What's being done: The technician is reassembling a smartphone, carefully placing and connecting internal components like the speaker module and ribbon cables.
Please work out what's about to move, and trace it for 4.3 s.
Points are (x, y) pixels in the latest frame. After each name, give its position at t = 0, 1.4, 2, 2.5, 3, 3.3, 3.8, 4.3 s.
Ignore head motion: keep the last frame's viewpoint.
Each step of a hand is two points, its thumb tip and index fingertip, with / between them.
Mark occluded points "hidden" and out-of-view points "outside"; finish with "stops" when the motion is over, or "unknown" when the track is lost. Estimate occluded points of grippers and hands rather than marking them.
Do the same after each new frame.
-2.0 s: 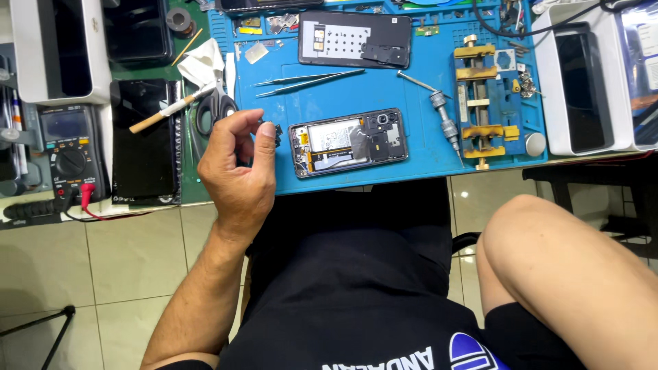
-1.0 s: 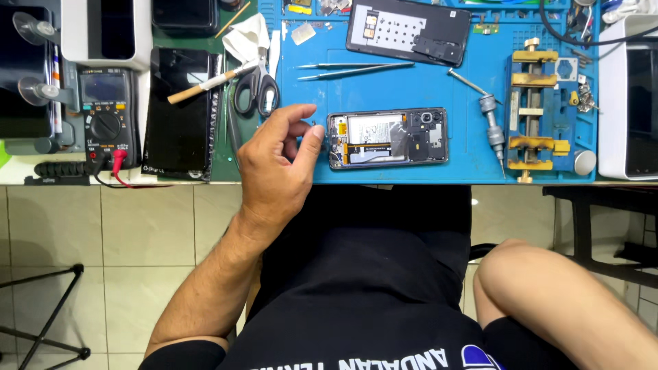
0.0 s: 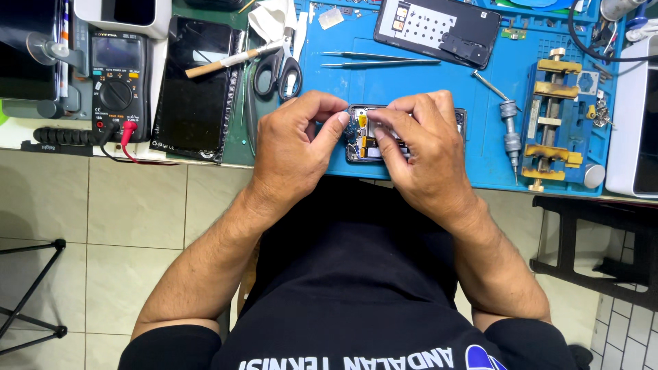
small blue circuit board: (352, 128) (353, 146) stops
left hand: (345, 115)/(346, 111) (351, 128)/(354, 122) (351, 123)/(354, 123) (351, 121)/(353, 123) (353, 122)/(354, 125) stops
right hand: (378, 125)/(372, 111) (371, 134)/(358, 129) (373, 136)/(359, 130) (375, 139)/(362, 132) (375, 146)/(372, 139) (369, 153)/(377, 142) (371, 138)/(363, 132) (371, 134)/(363, 128)

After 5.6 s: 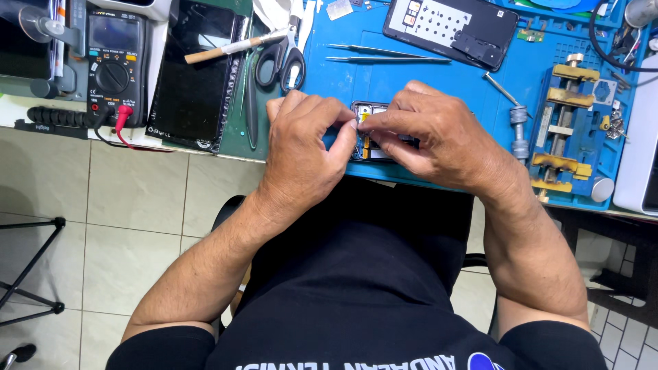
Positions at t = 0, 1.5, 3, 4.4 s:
right hand: (375, 136)/(359, 125) (369, 150)/(369, 137) (366, 155)/(363, 135) (381, 147)/(367, 138)

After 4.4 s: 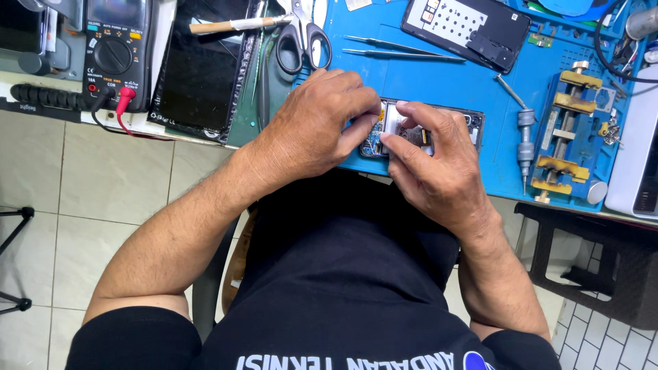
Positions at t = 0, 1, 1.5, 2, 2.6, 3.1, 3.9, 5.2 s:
left hand: (372, 117)/(370, 116) (365, 130)/(377, 112) (370, 153)/(380, 108) (372, 151)/(380, 108) (373, 147)/(375, 101) (375, 147)/(377, 118) (367, 147)/(371, 115) (367, 138)/(358, 128)
right hand: (400, 143)/(388, 134) (388, 143)/(387, 134) (390, 143)/(388, 135) (390, 144)/(388, 134) (393, 146)/(390, 133) (393, 148)/(392, 134) (383, 125)/(384, 118) (380, 121)/(387, 121)

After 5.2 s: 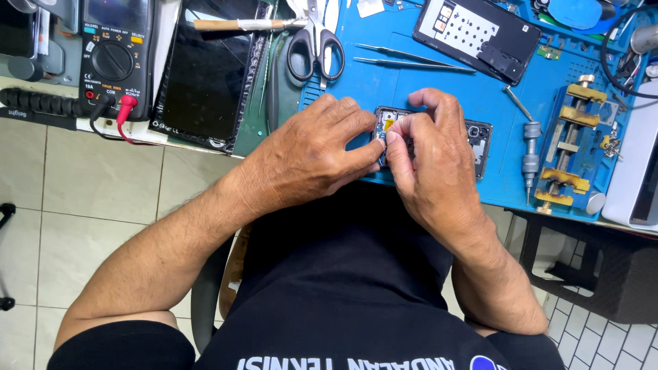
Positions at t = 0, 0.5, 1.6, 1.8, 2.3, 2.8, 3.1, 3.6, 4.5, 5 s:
left hand: (381, 154)/(372, 143) (382, 157)/(375, 142) (383, 153)/(374, 140) (385, 158)/(374, 143) (384, 158)/(379, 132) (384, 162)/(379, 114) (386, 164)/(384, 114) (379, 147)/(387, 127) (380, 169)/(383, 127) (375, 168)/(385, 121)
right hand: (392, 134)/(400, 134) (400, 138)/(397, 135) (407, 128)/(393, 127) (404, 139)/(402, 135) (401, 156)/(399, 145) (402, 159)/(399, 144) (405, 155)/(402, 143) (405, 155)/(401, 144) (402, 158)/(396, 147) (407, 153)/(409, 144)

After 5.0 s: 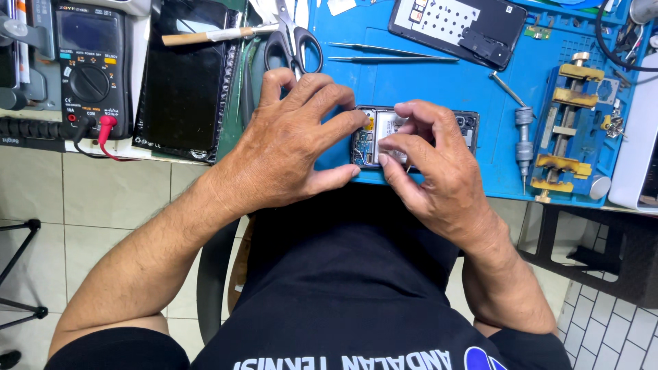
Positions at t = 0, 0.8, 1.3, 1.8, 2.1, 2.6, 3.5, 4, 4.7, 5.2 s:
opened smartphone: (414, 140) (416, 138) (422, 135) (432, 119) stops
left hand: (354, 169)/(358, 122) (361, 172)/(372, 99) (381, 172)/(364, 106) (414, 176)/(359, 126) (416, 186)/(364, 124) (393, 172)/(377, 118) (378, 141)/(391, 136) (382, 145)/(391, 138) stops
right hand: (384, 153)/(385, 143) (391, 163)/(416, 106) (371, 166)/(381, 122) (413, 168)/(408, 157) (406, 185)/(414, 162) (408, 163)/(410, 148) (400, 169)/(405, 152) (393, 175)/(405, 165) (396, 177)/(403, 157) (394, 175)/(403, 155)

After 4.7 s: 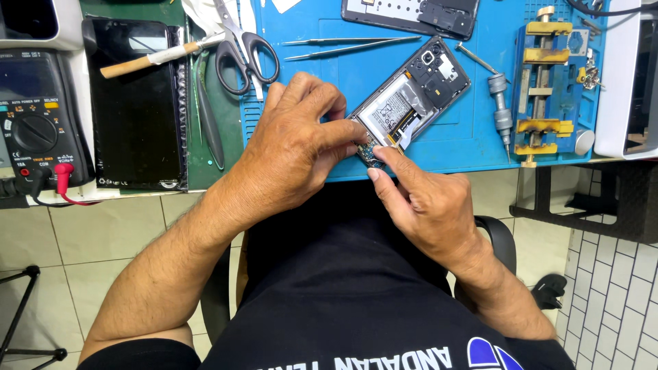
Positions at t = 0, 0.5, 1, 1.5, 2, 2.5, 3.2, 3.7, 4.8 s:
left hand: (358, 143)/(361, 137) (359, 143)/(361, 136) (359, 142)/(361, 136) (358, 144)/(357, 135) (350, 154)/(350, 132) (350, 154)/(348, 139) stops
right hand: (375, 171)/(379, 150) (373, 170)/(378, 149) (372, 168)/(375, 146) (373, 169)/(380, 148) (373, 169)/(378, 149) (373, 174)/(400, 153) (374, 175)/(387, 147) (375, 173)/(379, 149) (376, 174)/(372, 146)

